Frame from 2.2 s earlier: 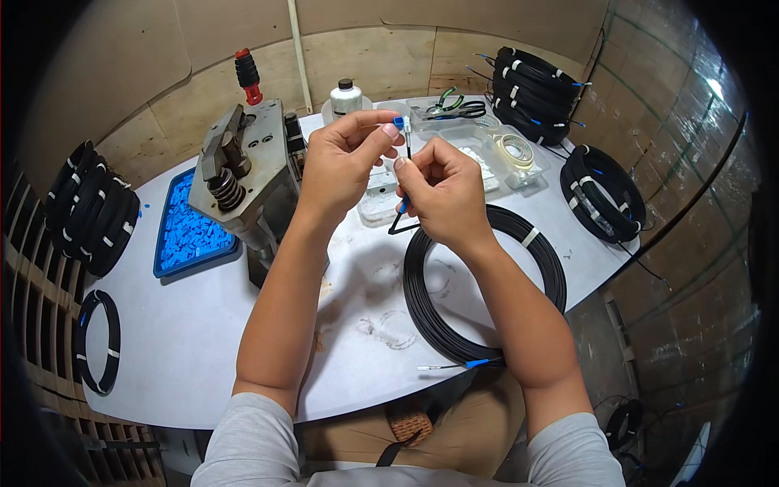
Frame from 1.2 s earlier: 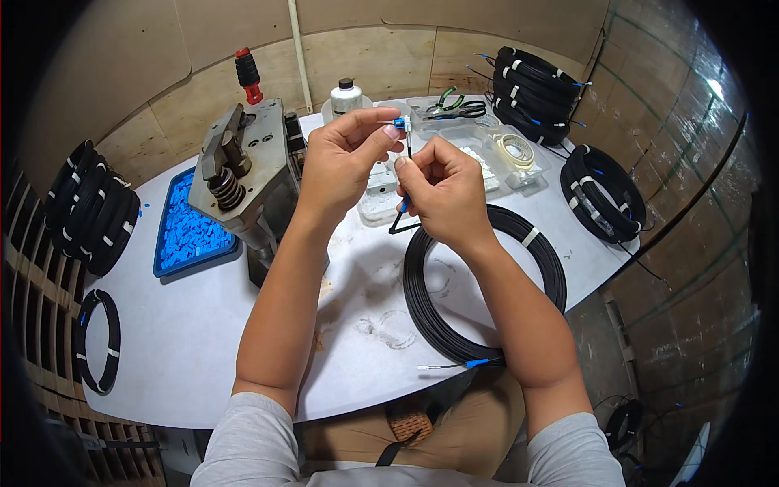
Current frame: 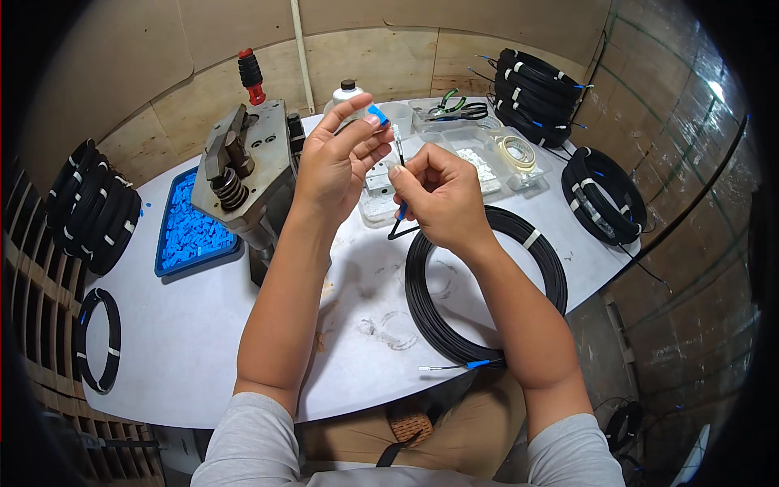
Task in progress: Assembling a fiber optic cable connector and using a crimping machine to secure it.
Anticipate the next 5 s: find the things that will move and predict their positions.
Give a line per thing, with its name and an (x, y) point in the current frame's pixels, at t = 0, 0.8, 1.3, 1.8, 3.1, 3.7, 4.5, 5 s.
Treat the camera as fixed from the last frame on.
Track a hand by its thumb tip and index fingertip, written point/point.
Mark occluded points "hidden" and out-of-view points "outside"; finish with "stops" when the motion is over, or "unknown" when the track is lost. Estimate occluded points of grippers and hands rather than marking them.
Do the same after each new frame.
blue connector housing: (379, 116) (385, 122) (397, 134) (381, 118) (398, 131) (390, 136) (393, 132) (395, 129)
blue strain relief boot: (402, 211) (404, 214) (410, 207) (390, 189) (403, 150) stops
left hand: (369, 118)/(372, 106) (380, 123)/(381, 108) (392, 135)/(394, 120) (388, 130)/(382, 110) (390, 131)/(397, 122) (378, 126)/(406, 131) (374, 121)/(411, 133) (375, 126)/(413, 136)
right hand: (395, 173)/(407, 187) (389, 175)/(404, 187) (395, 169)/(407, 184) (393, 164)/(387, 177) (395, 162)/(392, 177) (388, 165)/(383, 178) (387, 164)/(384, 178) (384, 171)/(388, 184)

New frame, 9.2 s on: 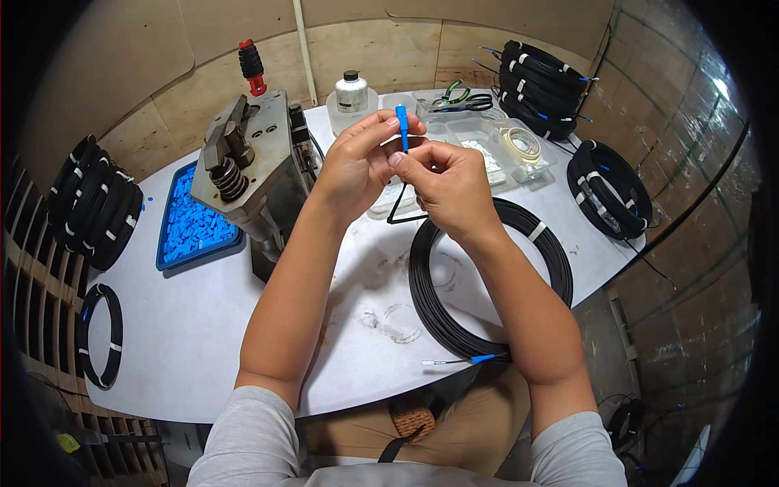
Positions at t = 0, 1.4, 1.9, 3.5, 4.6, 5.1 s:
right hand: (396, 158)/(398, 174) (400, 142)/(385, 154) (394, 153)/(386, 167) (394, 157)/(387, 165) (392, 158)/(387, 165) (398, 154)/(385, 167)

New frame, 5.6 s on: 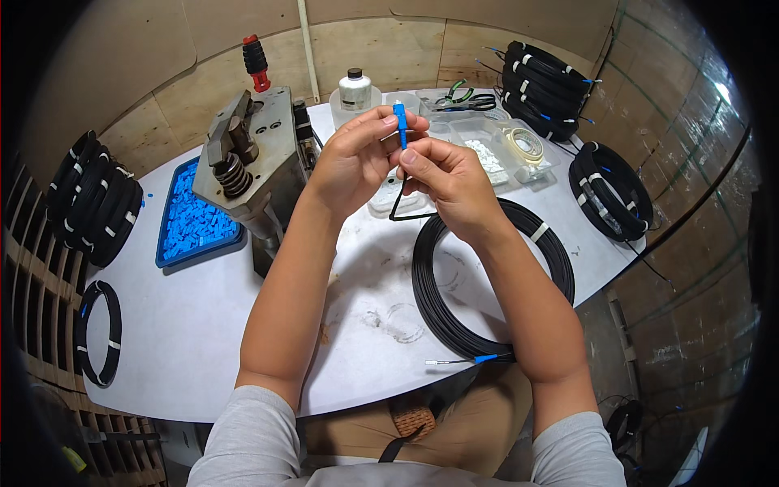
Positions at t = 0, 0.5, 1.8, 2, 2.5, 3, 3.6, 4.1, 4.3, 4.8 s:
right hand: (404, 153)/(393, 165) (401, 154)/(397, 159) (399, 156)/(393, 164) (401, 154)/(394, 165) (402, 153)/(395, 164) (401, 152)/(398, 164) (399, 156)/(404, 165) stops

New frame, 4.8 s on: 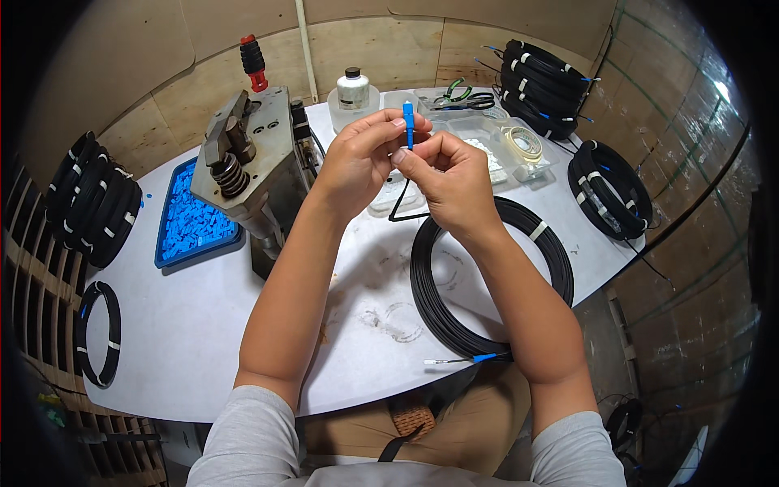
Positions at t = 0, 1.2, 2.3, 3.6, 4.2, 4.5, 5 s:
right hand: (398, 154)/(407, 164) (395, 157)/(403, 168) (396, 158)/(404, 168) (394, 157)/(397, 162) (398, 156)/(407, 163) (399, 152)/(400, 164) (403, 150)/(389, 156)

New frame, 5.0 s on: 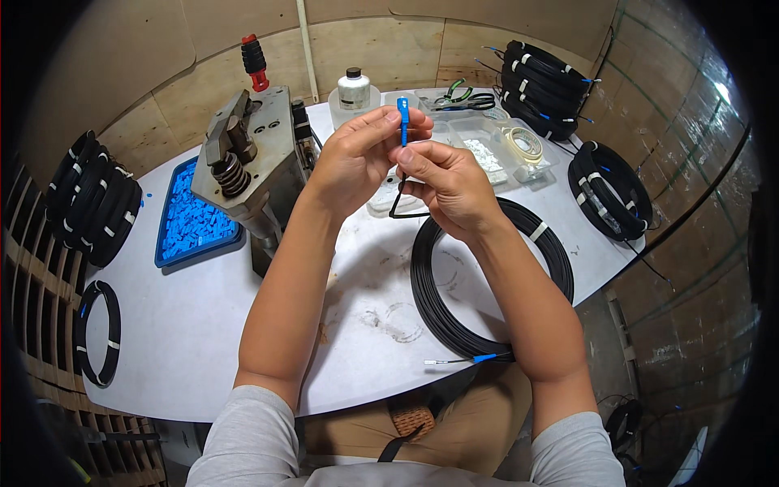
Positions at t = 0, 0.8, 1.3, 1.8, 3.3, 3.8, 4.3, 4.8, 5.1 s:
blue connector housing: (403, 108) (402, 112) (401, 110) (399, 110) (403, 106) (418, 105) (418, 103) (416, 107) (423, 103)
blue strain relief boot: (404, 134) (403, 136) (403, 135) (402, 135) (406, 130) (420, 127) (419, 125) (418, 129) (425, 122)
left hand: (390, 112)/(418, 118) (387, 113)/(415, 120) (387, 113)/(415, 121) (386, 113)/(412, 118) (392, 113)/(408, 118) (391, 117)/(409, 123) (366, 184)/(368, 181) (380, 171)/(385, 159) (382, 110)/(382, 98)
right hand: (404, 151)/(390, 156) (401, 150)/(391, 160) (400, 150)/(390, 160) (398, 152)/(389, 163) (402, 148)/(400, 157) (411, 140)/(410, 146) (410, 138)/(411, 147) (410, 144)/(409, 149) (422, 130)/(411, 132)

